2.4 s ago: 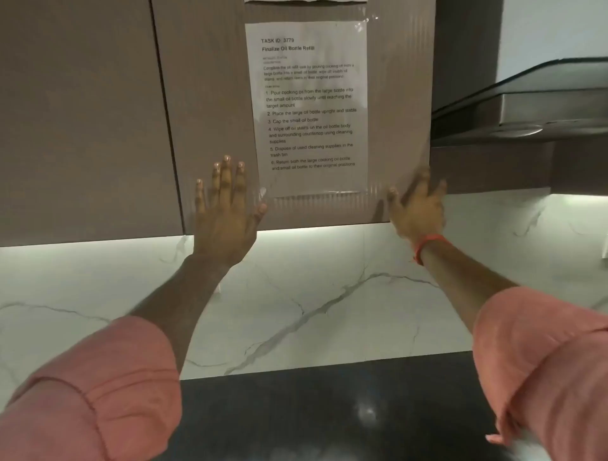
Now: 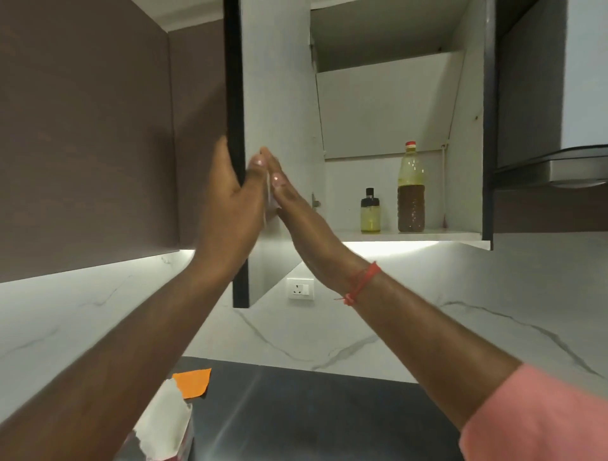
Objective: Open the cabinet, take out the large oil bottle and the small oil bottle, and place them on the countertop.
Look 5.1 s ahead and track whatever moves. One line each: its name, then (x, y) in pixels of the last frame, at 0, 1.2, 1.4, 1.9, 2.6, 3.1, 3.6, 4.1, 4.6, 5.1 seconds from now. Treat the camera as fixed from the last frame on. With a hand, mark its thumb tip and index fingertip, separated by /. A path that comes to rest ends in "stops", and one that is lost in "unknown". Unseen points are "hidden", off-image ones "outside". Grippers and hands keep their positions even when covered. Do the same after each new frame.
cabinet door: (271, 143) (229, 169) stops
large plastic oil bottle: (411, 192) (411, 192) (411, 192) (411, 192) (410, 192) (410, 191) (415, 186) (425, 205) (420, 304) (437, 376)
small glass oil bottle: (371, 219) (371, 219) (371, 219) (371, 219) (371, 219) (370, 220) (365, 212) (369, 236) (373, 323) (379, 394)
black cap with oil brush: (370, 200) (370, 200) (370, 200) (370, 200) (370, 199) (370, 200) (362, 192) (365, 211) (369, 298) (375, 373)
red bottle cap: (410, 144) (410, 144) (410, 144) (410, 144) (410, 147) (410, 146) (416, 138) (426, 148) (418, 249) (436, 322)
left hand: (261, 149)/(241, 123) (290, 186)/(269, 126) (354, 205)/(339, 163) (384, 201)/(358, 192) (387, 206)/(366, 204) (384, 215)/(369, 210) (374, 209)/(368, 206) (378, 233)/(371, 225) (382, 325)/(380, 309) (389, 401)/(382, 381)
right hand: (265, 176)/(264, 158) (320, 196)/(331, 176) (371, 201)/(382, 187) (418, 201)/(431, 187) (395, 197)/(414, 193) (394, 203)/(407, 197) (400, 204)/(407, 195) (411, 228)/(413, 215) (410, 331)/(412, 311) (424, 402)/(431, 377)

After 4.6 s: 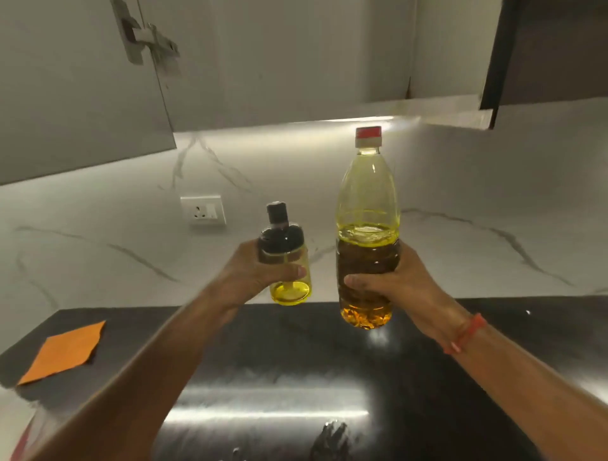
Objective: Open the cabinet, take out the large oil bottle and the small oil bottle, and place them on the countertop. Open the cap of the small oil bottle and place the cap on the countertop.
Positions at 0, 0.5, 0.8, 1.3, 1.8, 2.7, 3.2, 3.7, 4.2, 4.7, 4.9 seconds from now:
large plastic oil bottle: (368, 238) (384, 329) (391, 373) (399, 412) (399, 416) stops
small glass oil bottle: (287, 277) (303, 366) (310, 404) (316, 442) (323, 451) (324, 457) (326, 455) (323, 453) (327, 453) (321, 449) (320, 444)
black cap with oil brush: (280, 235) (298, 336) (302, 381) (306, 418) (315, 434) (319, 435) (321, 438) (323, 430) (322, 435) (318, 414) (301, 409)
red bottle cap: (369, 133) (390, 258) (393, 309) (404, 353) (406, 365) stops
left hand: (302, 280)/(300, 251) (316, 377)/(309, 343) (319, 421)/(312, 384) (326, 456)/(316, 418) outside/(324, 434) (297, 451)/(338, 400) (317, 437)/(334, 421) (335, 459)/(308, 415) (319, 441)/(325, 417) (331, 424)/(305, 404) (318, 411)/(295, 395)
right hand: (348, 288)/(354, 247) (365, 369)/(376, 328) (371, 412)/(386, 365) (375, 443)/(395, 399) (375, 453)/(395, 408) outside/(340, 447) outside/(318, 441) outside/(317, 439) outside/(319, 446) outside/(317, 435) outside/(317, 431)

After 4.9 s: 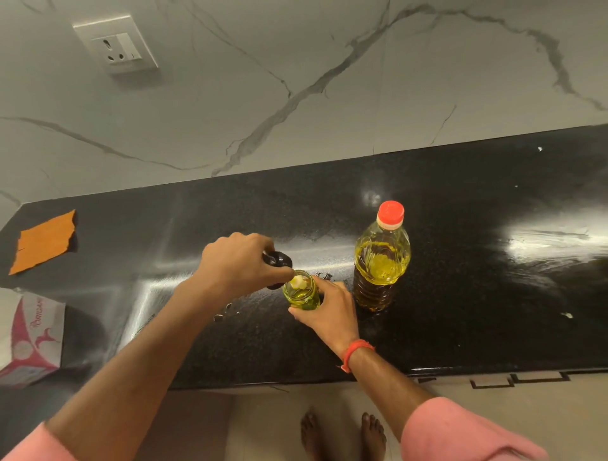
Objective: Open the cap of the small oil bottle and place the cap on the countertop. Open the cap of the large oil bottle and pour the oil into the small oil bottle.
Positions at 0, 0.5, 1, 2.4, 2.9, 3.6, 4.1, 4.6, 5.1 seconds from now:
black cap with oil brush: (277, 266) (233, 296) (226, 314) hidden hidden (239, 310) stops
red bottle cap: (391, 212) (391, 212) (391, 212) (391, 212) (391, 212) (396, 210) (392, 215) (389, 199) (259, 241)
left hand: (295, 267)/(271, 255) (233, 285)/(234, 298) (242, 320)/(218, 304) (275, 280)/(251, 228) (394, 208)/(412, 182) (419, 208)/(369, 204) (385, 214)/(420, 203) (403, 205)/(398, 188) (266, 246)/(260, 230)
right hand: (289, 308)/(300, 282) (289, 309)/(301, 284) (288, 308)/(302, 282) (369, 283)/(383, 274) (374, 234)/(379, 217) stops

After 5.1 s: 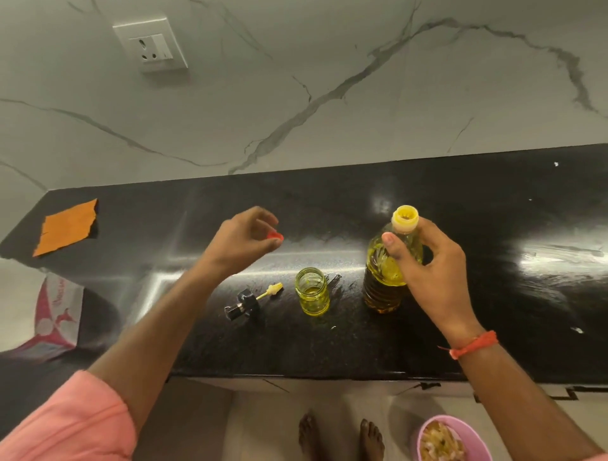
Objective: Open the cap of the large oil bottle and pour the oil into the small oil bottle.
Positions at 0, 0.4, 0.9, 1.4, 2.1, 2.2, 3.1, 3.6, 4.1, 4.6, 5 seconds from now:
large plastic oil bottle: (389, 266) (383, 264) (382, 264) (391, 261) (386, 252) (385, 254) (387, 260) (390, 261) stops
red bottle cap: (275, 236) (248, 267) (246, 273) stops
left hand: (281, 242)/(276, 226) (243, 274)/(252, 262) (243, 274)/(242, 254) (268, 304)/(266, 281) (317, 311)/(287, 270) (322, 307)/(291, 265) (326, 299)/(311, 268) stops
right hand: (387, 238)/(392, 221) (387, 240)/(391, 221) (385, 241)/(388, 221) (358, 292)/(397, 250) (365, 282)/(382, 248) (371, 285)/(383, 249) (398, 287)/(389, 244) (398, 288)/(386, 244) (397, 287)/(383, 242) stops

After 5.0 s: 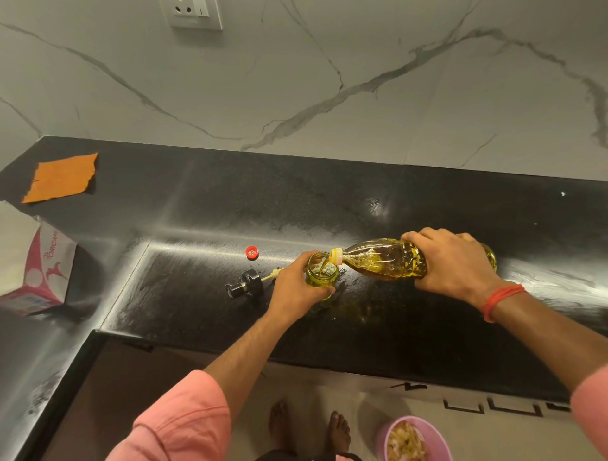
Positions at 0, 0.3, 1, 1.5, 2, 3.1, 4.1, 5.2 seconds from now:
right hand: (407, 285)/(400, 240) (407, 285)/(400, 239) (408, 283)/(402, 238) (410, 281)/(403, 237) (410, 281)/(404, 235) (413, 279)/(405, 233) (413, 279)/(406, 232) (417, 276)/(409, 229)

